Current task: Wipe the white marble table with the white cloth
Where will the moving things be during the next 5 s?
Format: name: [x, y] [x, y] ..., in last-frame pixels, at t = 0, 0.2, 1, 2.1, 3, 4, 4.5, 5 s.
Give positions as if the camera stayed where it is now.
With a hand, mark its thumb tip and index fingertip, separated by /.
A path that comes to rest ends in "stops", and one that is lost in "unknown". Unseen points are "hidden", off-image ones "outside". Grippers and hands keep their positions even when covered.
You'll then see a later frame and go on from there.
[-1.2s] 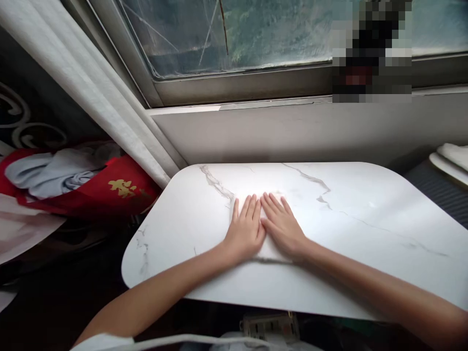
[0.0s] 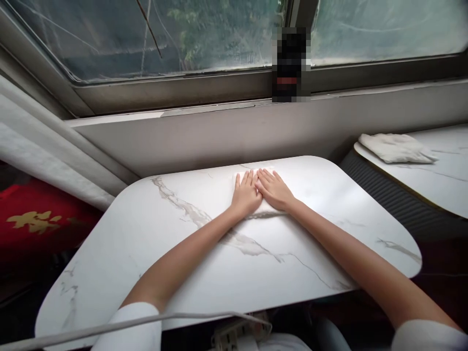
folded white cloth: [260, 197] [276, 244] [292, 173] [340, 191] [333, 258] [278, 182] [268, 276] [235, 199]
left hand: [260, 187]/[257, 173] [284, 234]/[276, 207] [297, 167]/[289, 156] [350, 185]/[342, 169] [349, 273]/[344, 230] [280, 176]/[279, 164] [275, 277]/[278, 238] [234, 191]/[231, 176]
right hand: [256, 185]/[256, 172] [272, 238]/[270, 205] [293, 159]/[287, 154] [342, 179]/[335, 171] [334, 261]/[335, 229] [277, 171]/[279, 163] [269, 273]/[262, 239] [233, 187]/[230, 177]

